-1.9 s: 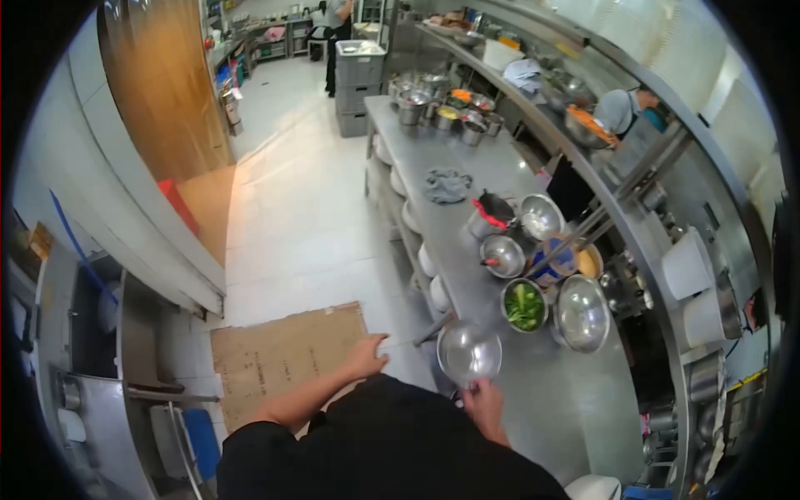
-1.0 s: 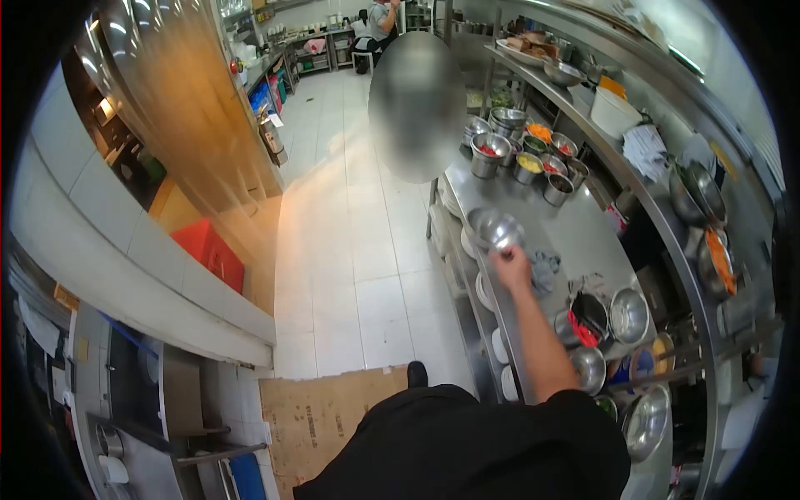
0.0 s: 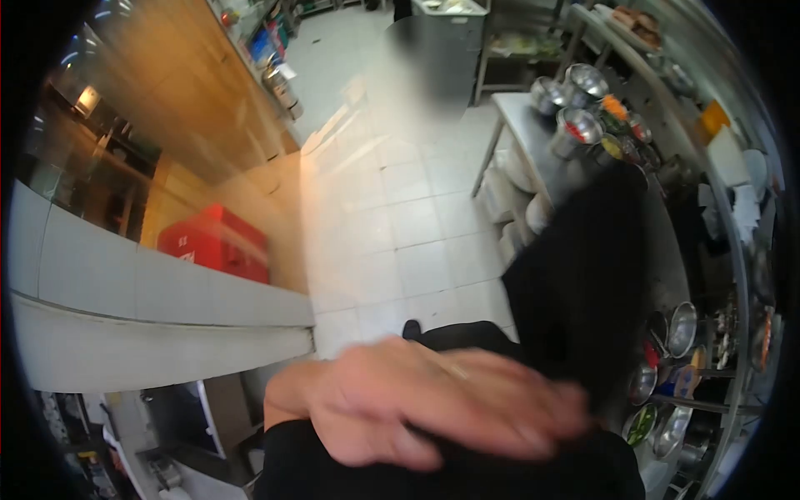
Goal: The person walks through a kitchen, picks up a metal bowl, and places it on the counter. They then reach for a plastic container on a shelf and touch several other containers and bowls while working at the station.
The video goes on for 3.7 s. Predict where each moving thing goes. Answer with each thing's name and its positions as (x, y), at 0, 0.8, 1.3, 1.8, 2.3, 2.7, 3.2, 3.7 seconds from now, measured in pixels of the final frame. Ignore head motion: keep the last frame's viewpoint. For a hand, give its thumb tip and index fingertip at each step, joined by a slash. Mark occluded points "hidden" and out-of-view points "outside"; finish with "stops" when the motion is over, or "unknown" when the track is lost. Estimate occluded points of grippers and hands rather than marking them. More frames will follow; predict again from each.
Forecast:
left hand: (405, 423)/(499, 385) (500, 452)/(562, 445) (383, 377)/(387, 367) (544, 447)/(553, 439) unknown
right hand: (558, 372)/(558, 371) (490, 448)/(489, 447) (455, 493)/(454, 493) (432, 494)/(428, 492) outside outside outside outside

